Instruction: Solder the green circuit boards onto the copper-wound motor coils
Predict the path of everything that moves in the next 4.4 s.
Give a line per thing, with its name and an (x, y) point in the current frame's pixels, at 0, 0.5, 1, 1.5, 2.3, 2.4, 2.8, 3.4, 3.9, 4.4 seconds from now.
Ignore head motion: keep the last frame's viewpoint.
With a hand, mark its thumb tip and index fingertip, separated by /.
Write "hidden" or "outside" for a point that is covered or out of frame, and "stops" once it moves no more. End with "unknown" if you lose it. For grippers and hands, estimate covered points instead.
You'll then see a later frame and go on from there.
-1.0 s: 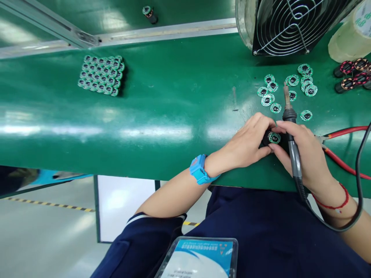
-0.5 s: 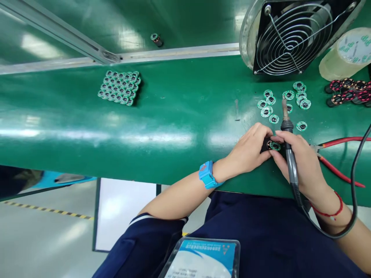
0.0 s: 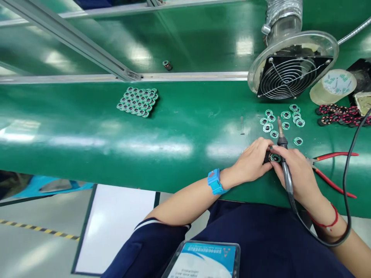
soldering iron: (285, 159) (294, 160) (300, 159) (298, 161) (330, 138) (337, 127) outside outside outside outside
motor coil with round green circuit board: (274, 157) (278, 159) (280, 158) (283, 162) (237, 129) (226, 119) (223, 113) (219, 103) stops
bunch of copper-wound motor coils: (345, 115) (345, 115) (345, 115) (345, 115) (345, 115) (345, 115) (345, 115) (345, 115) (342, 116) (334, 119)
left hand: (272, 164)/(274, 151) (276, 165)/(277, 158) (277, 164)/(275, 157) (284, 158)/(288, 153) (238, 127)/(240, 125) (227, 118)/(230, 117) (222, 101)/(219, 91) (267, 128)/(269, 122) (319, 132)/(327, 113) (327, 133)/(335, 113)
right hand: (273, 164)/(271, 147) (278, 166)/(279, 149) (281, 165)/(286, 152) (282, 169)/(283, 161) (312, 141)/(314, 126) (323, 128)/(327, 112) outside outside (356, 126)/outside (330, 127)/(336, 112)

